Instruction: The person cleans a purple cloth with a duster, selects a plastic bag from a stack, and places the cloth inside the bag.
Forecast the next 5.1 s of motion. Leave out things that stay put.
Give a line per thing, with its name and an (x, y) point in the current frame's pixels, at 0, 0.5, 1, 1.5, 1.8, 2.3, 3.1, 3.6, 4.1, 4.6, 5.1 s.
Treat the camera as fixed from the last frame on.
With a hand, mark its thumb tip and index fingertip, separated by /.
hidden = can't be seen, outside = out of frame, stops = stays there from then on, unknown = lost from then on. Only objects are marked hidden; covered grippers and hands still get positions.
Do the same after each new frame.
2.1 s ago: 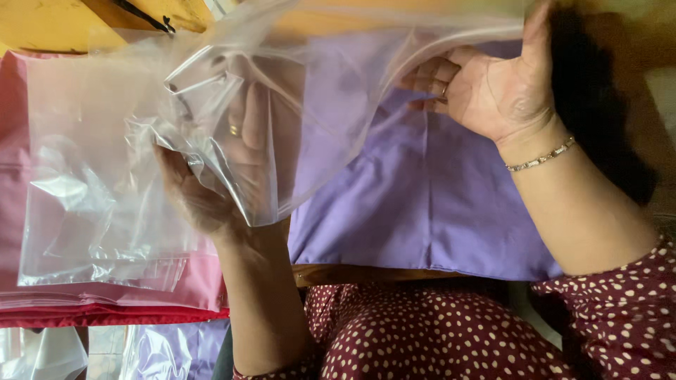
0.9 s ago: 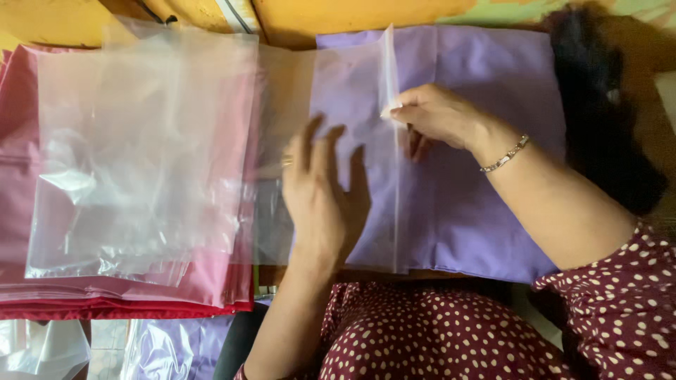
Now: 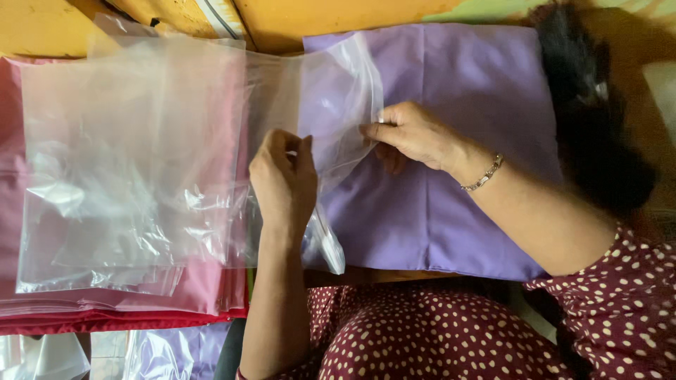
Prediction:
clear plastic zip bag: (259, 153) (253, 149) (246, 150) (251, 159) (250, 151) (255, 150) (229, 160) (193, 160) (207, 168) (258, 165) (257, 167)
purple cloth: (428, 150) (428, 150) (434, 157) (433, 156) (433, 156) (433, 156) (443, 163) (429, 197) (454, 163) (464, 169) (461, 173)
left hand: (308, 143)/(301, 148) (248, 146)/(259, 132) (345, 176)/(294, 137) (327, 178)/(311, 135) (282, 170)/(294, 129) (283, 167)/(291, 130) (229, 177)/(224, 133) (189, 179)/(181, 135) (251, 160)/(249, 118) (343, 164)/(332, 116) (315, 160)/(327, 117)
right hand: (357, 131)/(371, 147) (369, 148)/(383, 159) (406, 83)/(433, 51) (380, 130)/(374, 115) (348, 202)/(328, 192) (399, 139)/(386, 133) (434, 71)/(447, 50) (397, 278)/(409, 231) (442, 168)/(415, 152) (562, 117)/(509, 88) (471, 149)/(428, 127)

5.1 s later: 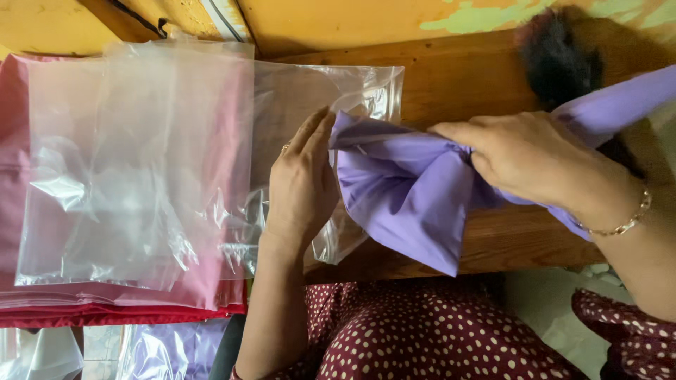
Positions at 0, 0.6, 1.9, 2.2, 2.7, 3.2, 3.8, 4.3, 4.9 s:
clear plastic zip bag: (259, 164) (254, 160) (256, 144) (247, 142) (247, 130) (245, 124) (243, 122) stops
purple cloth: (470, 174) (462, 182) (456, 194) (451, 177) (455, 154) (451, 137) (444, 134) (437, 144) (431, 141)
left hand: (318, 157)/(332, 113) (354, 154)/(358, 144) (360, 167)/(350, 149) (349, 161)/(347, 148) (305, 183)/(307, 169) (330, 201)/(325, 186) (355, 196)/(353, 193) (347, 194)/(341, 191) (355, 184)/(342, 176)
right hand: (480, 149)/(436, 126) (435, 177)/(390, 126) (420, 113)/(432, 59) (362, 217)/(353, 172) (362, 166)/(358, 123) (355, 126)/(360, 97) (342, 146)/(334, 125) (355, 211)/(347, 191) (414, 98)/(401, 87)

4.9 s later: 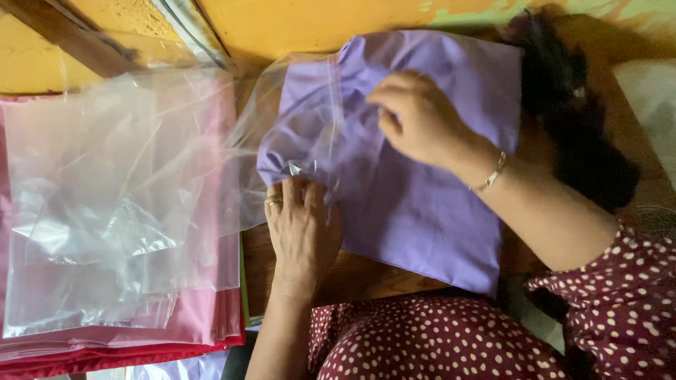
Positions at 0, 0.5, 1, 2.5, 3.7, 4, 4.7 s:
clear plastic zip bag: (222, 148) (220, 166) (219, 166) (252, 147) (297, 111) (277, 120) (246, 127)
purple cloth: (396, 158) (406, 164) (394, 188) (405, 169) (419, 167) (414, 171) (408, 180)
left hand: (332, 201)/(319, 195) (347, 242)/(337, 227) (318, 164)/(312, 139) (412, 136)/(401, 123) (412, 147)/(417, 105) (393, 131)/(368, 91) (376, 81)/(363, 85)
right hand: (380, 116)/(367, 107) (422, 84)/(420, 35) (395, 162)/(399, 161) (399, 156)/(401, 154) (438, 189)/(431, 126) (428, 188)/(416, 135) (411, 196)/(388, 179)

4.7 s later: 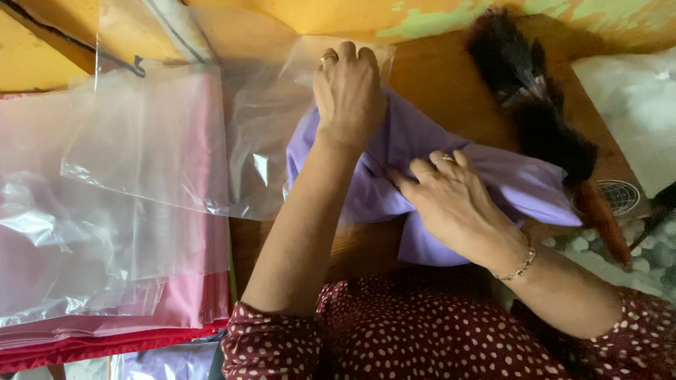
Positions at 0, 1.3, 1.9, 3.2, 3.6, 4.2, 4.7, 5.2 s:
clear plastic zip bag: (238, 116) (274, 99) (279, 99) (281, 101) (282, 103) (297, 106) stops
purple cloth: (412, 174) (398, 154) (392, 153) (394, 155) (387, 136) (380, 137) (376, 135) (373, 136)
left hand: (378, 63)/(365, 68) (405, 113)/(368, 81) (421, 125)/(398, 92) (404, 168)/(380, 108) (396, 142)/(379, 95) (432, 126)/(431, 114) (433, 120)/(406, 95) (405, 125)/(400, 103)
right hand: (415, 192)/(391, 173) (415, 146)/(405, 125) (405, 161)/(406, 148) (433, 140)/(459, 83) (431, 182)/(431, 120) (419, 161)/(422, 142) (416, 159)/(425, 152) (430, 215)/(451, 122)

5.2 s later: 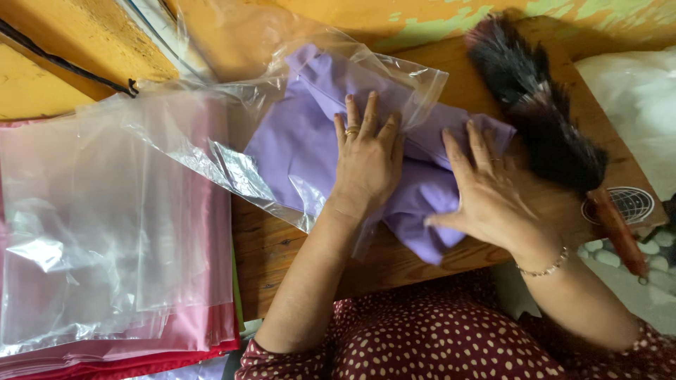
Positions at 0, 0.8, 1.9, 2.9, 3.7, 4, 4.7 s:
clear plastic zip bag: (290, 121) (300, 122) (331, 150) (313, 146) (303, 139) (323, 132) (387, 165)
purple cloth: (370, 148) (326, 137) (364, 149) (324, 151) (303, 134) (335, 138) (387, 170)
left hand: (401, 137)/(396, 114) (419, 132)/(390, 93) (442, 160)/(429, 104) (412, 148)/(379, 98) (420, 164)/(399, 128) (434, 147)/(430, 140) (420, 150)/(389, 103)
right hand: (429, 224)/(447, 132) (389, 179)/(399, 156) (462, 161)/(443, 132) (428, 160)/(415, 134) (412, 161)/(424, 139) (424, 159)/(447, 146) (475, 205)/(522, 141)

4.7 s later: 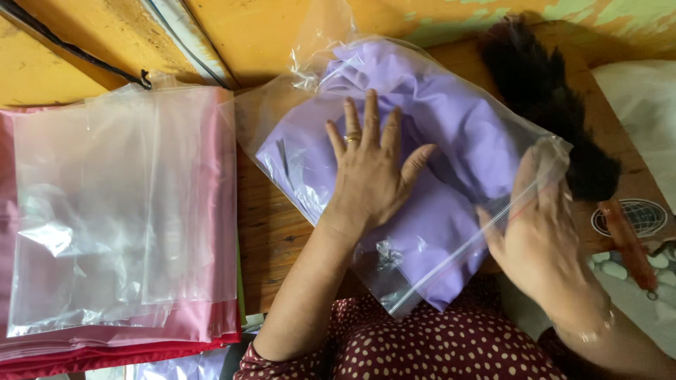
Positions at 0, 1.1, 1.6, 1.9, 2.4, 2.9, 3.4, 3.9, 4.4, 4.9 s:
clear plastic zip bag: (396, 164) (383, 159) (375, 138) (378, 137) (376, 145) (410, 172) (416, 179) (407, 170) (404, 165) (422, 174)
purple cloth: (396, 169) (388, 164) (381, 139) (383, 143) (387, 145) (420, 173) (421, 179) (412, 171) (404, 154) (422, 174)
left hand: (431, 150)/(400, 102) (437, 164)/(403, 118) (462, 198)/(436, 140) (453, 196)/(440, 165) (469, 224)/(453, 179) (518, 264)/(548, 258) (412, 150)/(378, 116) (431, 177)/(404, 127) (427, 172)/(403, 117) (359, 144)/(302, 112)
right hand: (483, 208)/(535, 145) (388, 279)/(387, 237) (392, 266)/(394, 224) (396, 263)/(398, 219) (387, 273)/(370, 234) (535, 195)/(508, 150) (394, 239)/(391, 186) (390, 181)/(397, 136) (371, 185)/(386, 156) (383, 253)/(388, 199)

